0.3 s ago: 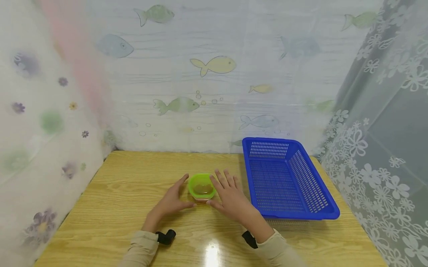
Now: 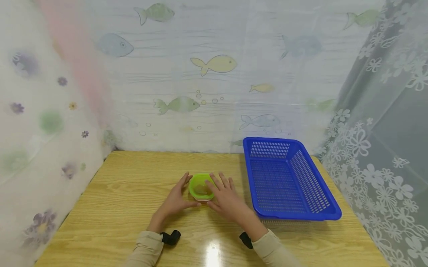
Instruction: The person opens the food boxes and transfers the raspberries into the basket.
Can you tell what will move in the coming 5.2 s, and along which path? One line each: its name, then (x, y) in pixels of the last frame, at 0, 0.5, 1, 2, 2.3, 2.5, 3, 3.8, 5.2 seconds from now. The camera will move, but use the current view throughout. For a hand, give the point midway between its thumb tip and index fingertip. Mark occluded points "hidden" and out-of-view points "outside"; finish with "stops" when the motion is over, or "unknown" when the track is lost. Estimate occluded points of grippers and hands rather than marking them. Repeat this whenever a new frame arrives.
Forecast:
green plastic lid: (202, 185) (202, 186) (203, 185) (201, 185) (201, 185) (201, 185) (199, 183) (200, 179) (218, 161)
right hand: (204, 192) (203, 193) (202, 193) (197, 195) (196, 194) (196, 194) (193, 190) (196, 184) (219, 161)

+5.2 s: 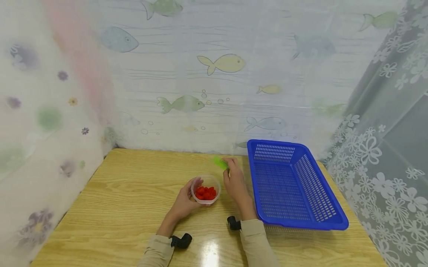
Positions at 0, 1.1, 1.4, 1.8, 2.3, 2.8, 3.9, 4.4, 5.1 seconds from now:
green plastic lid: (221, 163) (220, 161) (220, 162) (218, 166) (215, 168) stops
right hand: (222, 163) (221, 157) (222, 156) (220, 162) (219, 164) (219, 163) (206, 162) (208, 170) (202, 186)

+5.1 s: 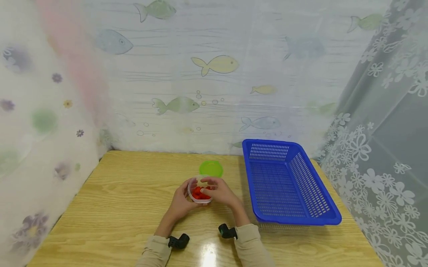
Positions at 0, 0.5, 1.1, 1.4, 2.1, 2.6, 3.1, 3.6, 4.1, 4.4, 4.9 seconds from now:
red raspberry: hidden hidden hidden hidden (201, 184) (207, 180) (212, 176) (217, 166) (231, 161) (241, 159) (256, 160)
right hand: (199, 186) (197, 190) (197, 191) (197, 190) (199, 184) (206, 181) (211, 176) (216, 166) (229, 162) (239, 160) (254, 161)

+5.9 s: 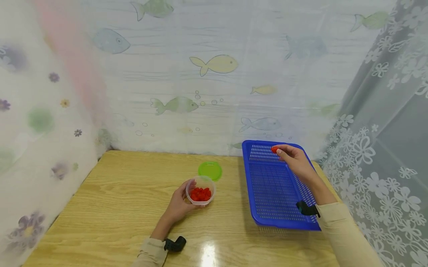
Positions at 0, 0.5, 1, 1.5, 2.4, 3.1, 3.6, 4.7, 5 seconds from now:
red raspberry: (275, 149) (274, 150) (274, 152) (276, 180) stops
right hand: (273, 149) (272, 149) (273, 151) (271, 149) (216, 182) (199, 190) (201, 197) stops

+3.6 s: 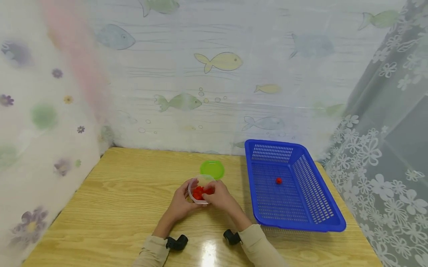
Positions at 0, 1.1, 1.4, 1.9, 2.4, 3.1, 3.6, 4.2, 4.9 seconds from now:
red raspberry: hidden hidden hidden hidden hidden (209, 185) (211, 181) (234, 177) (281, 154)
right hand: (202, 194) (200, 198) (201, 196) (203, 200) (201, 194) (208, 183) (210, 180) (233, 176) (278, 153)

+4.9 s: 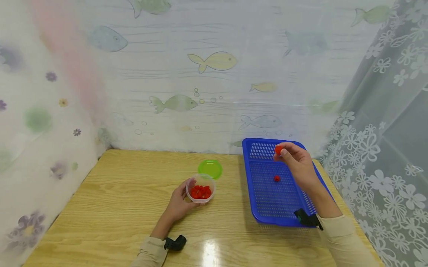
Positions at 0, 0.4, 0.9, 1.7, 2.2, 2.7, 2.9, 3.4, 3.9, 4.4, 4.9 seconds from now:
red raspberry: (279, 150) (285, 143) (282, 146) (278, 149) (256, 163) stops
right hand: (276, 150) (282, 143) (278, 146) (276, 148) (276, 144) (250, 165) (230, 177) (203, 187) (195, 189) (195, 199) (195, 194)

